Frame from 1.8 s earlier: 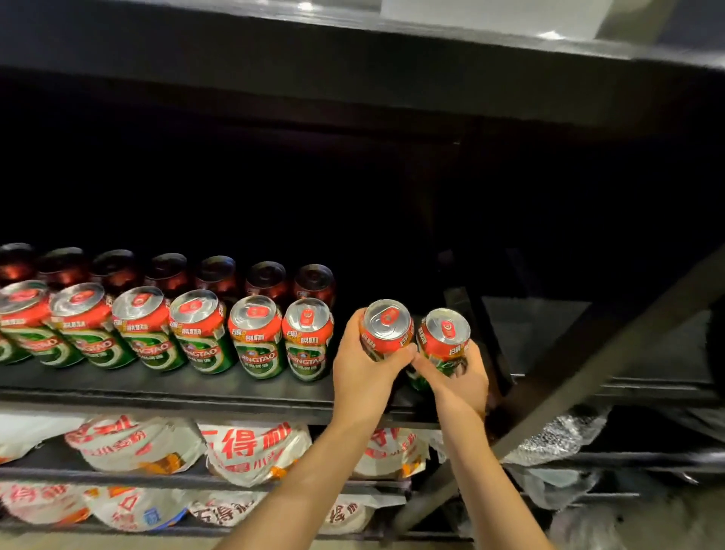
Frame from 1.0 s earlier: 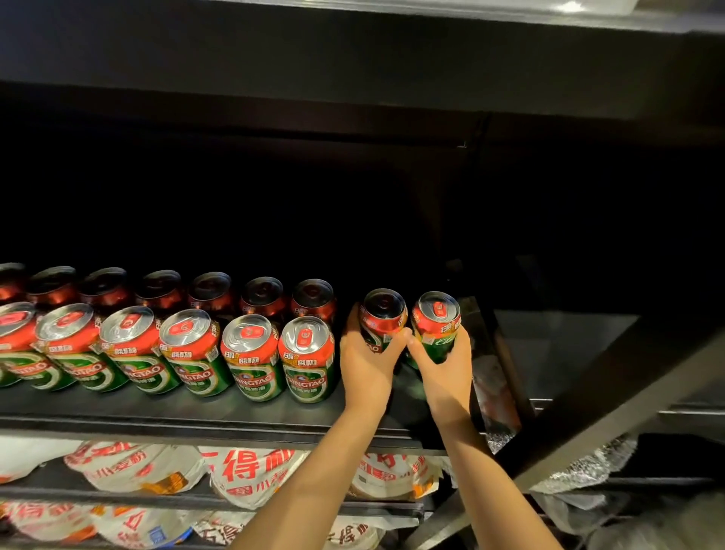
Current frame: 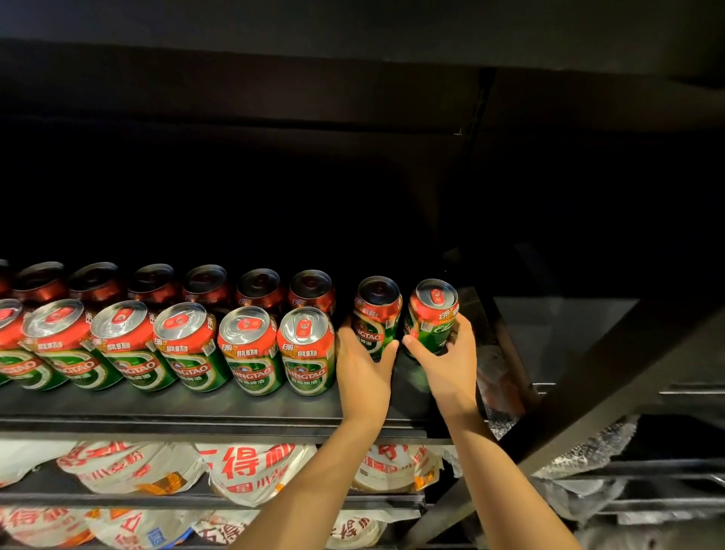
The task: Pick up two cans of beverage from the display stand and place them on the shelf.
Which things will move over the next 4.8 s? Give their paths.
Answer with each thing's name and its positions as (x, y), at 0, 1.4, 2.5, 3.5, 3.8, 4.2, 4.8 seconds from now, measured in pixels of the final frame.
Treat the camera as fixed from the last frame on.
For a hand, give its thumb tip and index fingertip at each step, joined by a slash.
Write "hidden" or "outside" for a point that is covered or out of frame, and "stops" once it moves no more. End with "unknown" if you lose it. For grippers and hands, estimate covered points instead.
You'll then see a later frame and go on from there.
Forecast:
green and red Tsingtao beer can: (431, 316) (427, 316) (414, 309) (414, 314) (410, 315) (410, 315) hidden
left hand: (394, 339)/(363, 338) (387, 326)/(360, 334) (378, 342)/(340, 331) (382, 364)/(342, 332) (390, 391)/(369, 351) (422, 544)/(440, 527) unknown
right hand: (403, 340)/(439, 309) (408, 340)/(436, 309) (396, 335)/(419, 303) (398, 341)/(421, 306) (410, 358)/(448, 331) outside unknown

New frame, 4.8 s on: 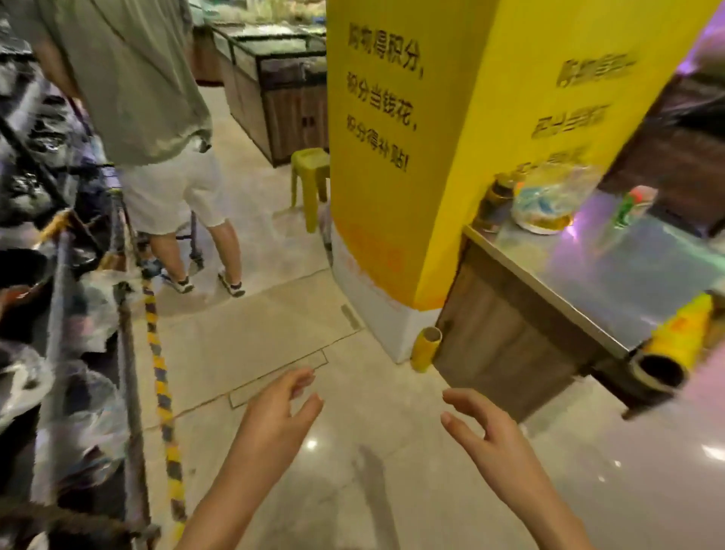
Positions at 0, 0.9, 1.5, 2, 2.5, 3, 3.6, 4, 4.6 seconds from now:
green and red Tsingtao beer can: hidden (570, 190) (570, 190) (570, 190) (570, 190) (569, 187) (589, 195) (637, 207) outside
green and red Tsingtao beer can: (634, 206) (634, 206) (634, 206) (634, 206) (636, 205) (634, 203) (637, 203) (674, 212) outside
left hand: (319, 392)/(316, 365) (673, 294)/(668, 285) (717, 240)/(716, 231) (666, 233)/(657, 229) (602, 194)/(581, 190) (589, 187)/(560, 181) (607, 188)/(584, 188) (652, 198)/(630, 195) outside
right hand: (437, 414)/(434, 394) outside outside (685, 225)/(679, 213) (628, 213)/(634, 196) (628, 213)/(636, 195) (633, 212)/(636, 196) (675, 220)/(668, 204) outside

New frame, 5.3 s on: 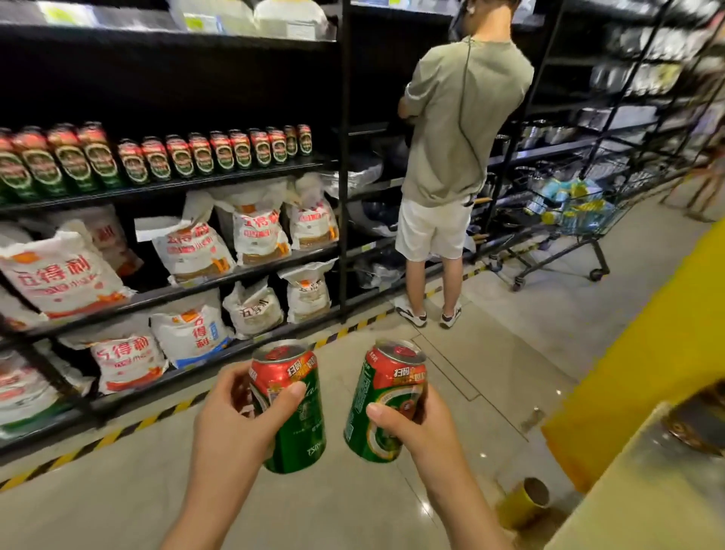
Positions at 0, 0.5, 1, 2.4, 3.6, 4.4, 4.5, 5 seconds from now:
green and red Tsingtao beer can: (288, 405) (267, 261) (269, 188) (296, 136) (298, 144) stops
green and red Tsingtao beer can: (385, 400) (331, 255) (315, 187) (318, 139) stops
left hand: (302, 385)/(271, 357) (274, 244)/(257, 235) (273, 179)/(262, 171) (303, 135)/(291, 127) (306, 148)/(289, 139) stops
right hand: (366, 423)/(377, 374) (318, 262)/(329, 251) (308, 189)/(314, 188) (312, 144)/(314, 137) stops

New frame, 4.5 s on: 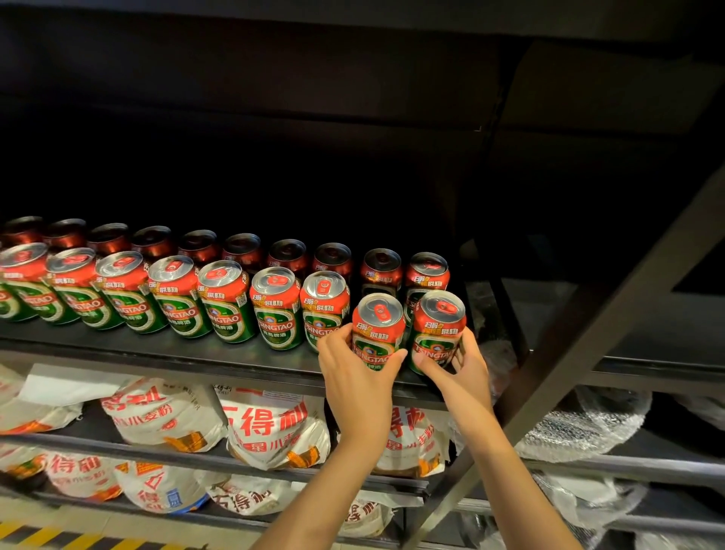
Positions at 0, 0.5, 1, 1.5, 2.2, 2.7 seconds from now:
left hand: (404, 346)/(353, 323) (398, 356)/(355, 321) (393, 367)/(356, 335) (391, 355)/(353, 335) (390, 347)/(356, 335) (377, 366)/(348, 331)

